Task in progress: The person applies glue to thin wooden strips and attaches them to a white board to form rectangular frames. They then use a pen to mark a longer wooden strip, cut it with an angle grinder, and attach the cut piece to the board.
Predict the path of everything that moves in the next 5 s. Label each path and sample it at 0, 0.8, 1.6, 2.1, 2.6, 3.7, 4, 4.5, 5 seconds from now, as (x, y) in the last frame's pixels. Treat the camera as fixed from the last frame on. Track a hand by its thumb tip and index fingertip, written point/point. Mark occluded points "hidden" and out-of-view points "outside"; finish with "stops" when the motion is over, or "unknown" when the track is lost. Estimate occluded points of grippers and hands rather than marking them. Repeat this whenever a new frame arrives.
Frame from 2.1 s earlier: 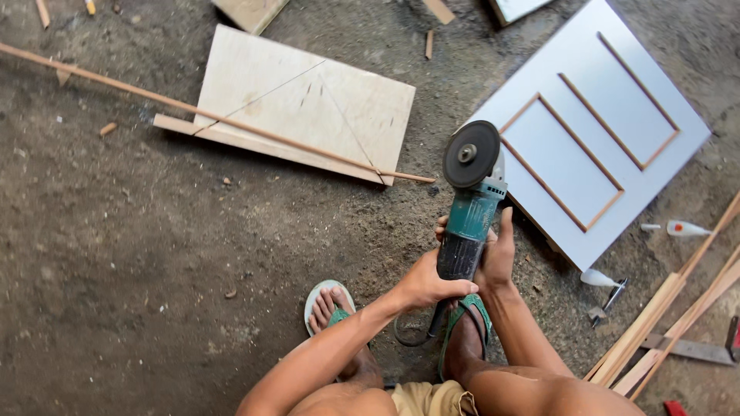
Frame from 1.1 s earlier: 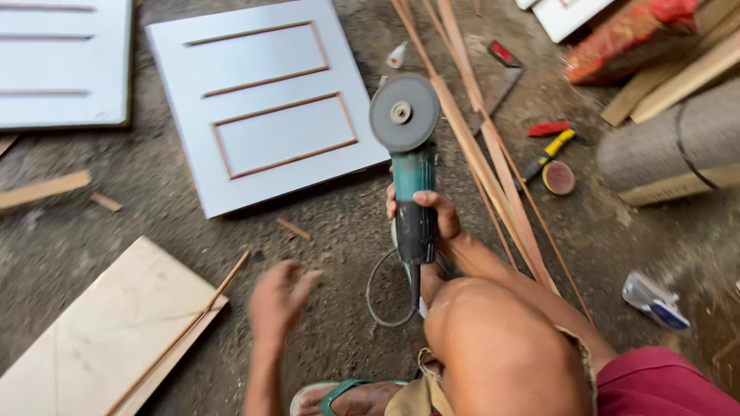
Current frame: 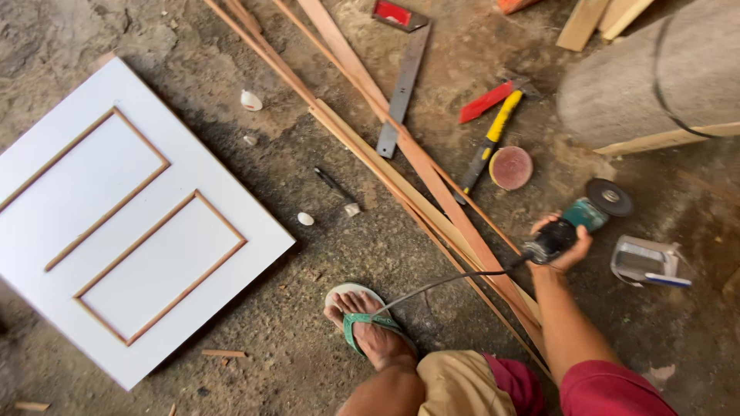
teal and black angle grinder: (582, 218) hidden hidden hidden (598, 223) (572, 230) stops
short thin wooden strip: hidden (124, 350) (65, 350) (62, 345) (92, 347) (74, 379) (83, 378) (87, 372) (86, 370)
white board with rectangular wooden frames: (125, 220) (125, 220) (125, 220) (125, 220) (125, 220) (129, 243) (133, 252) (131, 247) (127, 245)
left hand: (215, 385)/(209, 395) (138, 373)/(134, 375) (78, 366)/(77, 364) (83, 362)/(79, 358) (108, 353)/(111, 355) (90, 392)/(93, 388) (97, 397)/(99, 395) (98, 389)/(101, 388) (98, 387)/(100, 388)
right hand: (583, 227)/(559, 213) (390, 272)/(398, 256) (333, 295)/(351, 275) (404, 266)/(423, 254) (568, 234)/(588, 253) (183, 269)/(215, 217) (163, 257)/(177, 204) (143, 246)/(141, 197) (158, 235)/(134, 193)

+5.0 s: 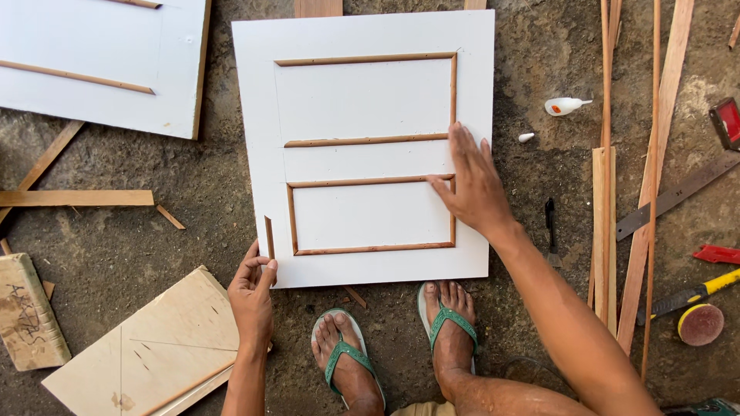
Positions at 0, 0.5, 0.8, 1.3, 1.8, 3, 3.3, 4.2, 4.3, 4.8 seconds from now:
short thin wooden strip: (269, 242) (267, 244) (267, 244) (268, 244) (266, 241) (260, 115) (265, 100) stops
left hand: (272, 265)/(272, 266) (270, 267)/(270, 268) (273, 267)/(270, 267) (272, 267)/(270, 266) (267, 266)/(264, 264) (266, 141)/(257, 137) (273, 125)/(264, 117) stops
right hand: (430, 180)/(451, 131) (447, 159)/(434, 110) (449, 155)/(429, 96) (454, 163)/(428, 106) (377, 207)/(377, 158) (397, 216)/(397, 184) stops

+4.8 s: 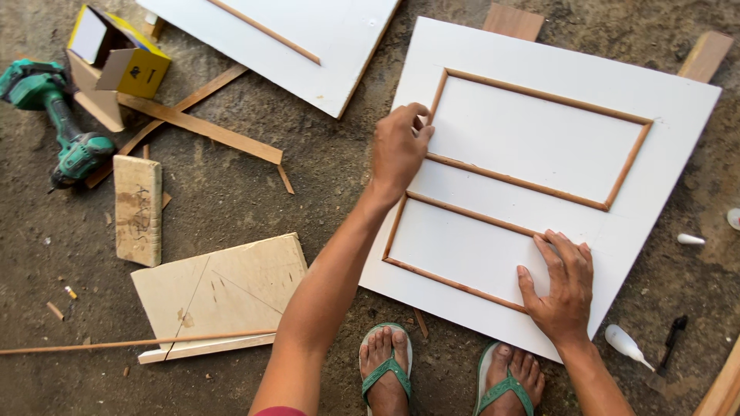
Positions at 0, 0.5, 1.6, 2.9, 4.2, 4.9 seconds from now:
left hand: (432, 132)/(428, 120) (430, 128)/(429, 118) (427, 126)/(431, 115) (428, 123)/(432, 118) (435, 127)/(437, 89) (435, 131)/(439, 94)

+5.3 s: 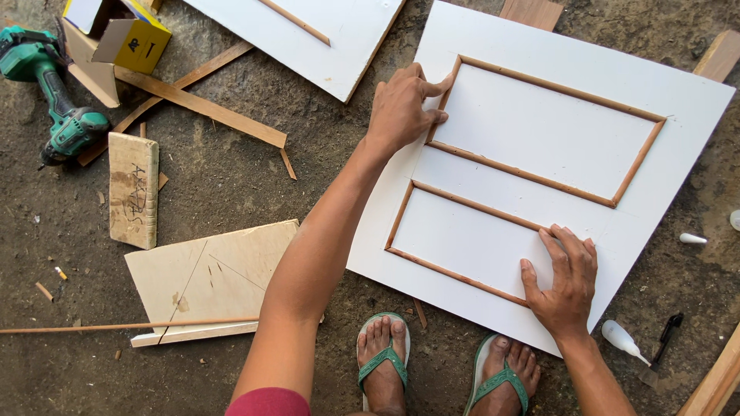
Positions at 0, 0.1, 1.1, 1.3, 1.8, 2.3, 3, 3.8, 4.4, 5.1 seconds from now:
left hand: (445, 117)/(448, 80) (446, 119)/(449, 79) (447, 120)/(450, 78) (447, 119)/(448, 77) (447, 115)/(450, 76) (448, 118)/(450, 79) (447, 118)/(449, 80) (449, 122)/(448, 88) (449, 121)/(445, 97) (450, 120)/(455, 81)
right hand: (527, 260)/(542, 233) (526, 260)/(541, 234) (524, 259)/(539, 234) (524, 259)/(539, 234) (525, 258)/(541, 233) (525, 258)/(541, 233) (523, 259)/(538, 234) (494, 203)/(507, 184) (438, 141)/(439, 135) (438, 142)/(434, 137)

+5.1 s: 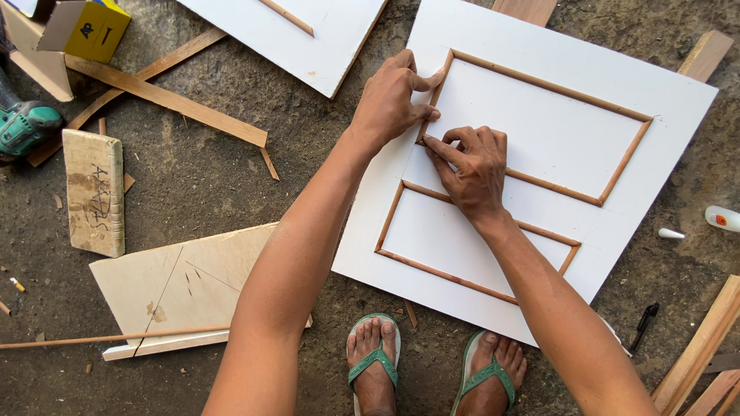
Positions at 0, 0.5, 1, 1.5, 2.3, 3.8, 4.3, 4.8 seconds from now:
white glue bottle with red label: (723, 218) (723, 218) (723, 218) (739, 164) (485, 75) (485, 70) stops
left hand: (440, 118)/(446, 77) (438, 118)/(439, 86) (446, 112)/(451, 73) (445, 121)/(439, 86) stops
right hand: (430, 143)/(426, 138) (459, 171)/(462, 142) outside outside (471, 90)/(493, 85) (471, 87)/(490, 79) stops

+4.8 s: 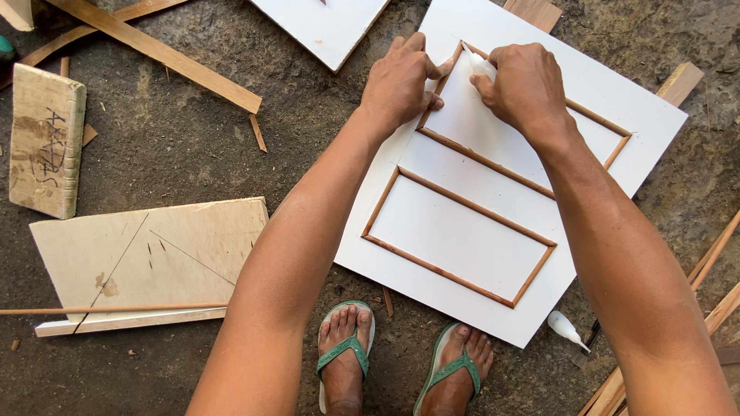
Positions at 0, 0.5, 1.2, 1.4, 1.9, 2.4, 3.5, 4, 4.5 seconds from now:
white glue bottle with red label: (482, 68) (482, 71) (481, 74) (483, 77) (710, 146) (685, 194) (673, 195) stops
left hand: (440, 108)/(441, 78) (440, 108)/(442, 75) (443, 107)/(442, 73) (444, 111)/(448, 74) (449, 113)/(459, 76) (447, 116)/(454, 75) (442, 114)/(447, 73) (441, 102)/(454, 61) (436, 116)/(438, 78)
right hand: (476, 79)/(494, 75) (476, 81)/(493, 72) (479, 84)/(494, 75) (484, 88)/(500, 79) (728, 152)/outside (711, 222)/(736, 213) outside (431, 321)/(445, 323) (614, 196)/(610, 211)

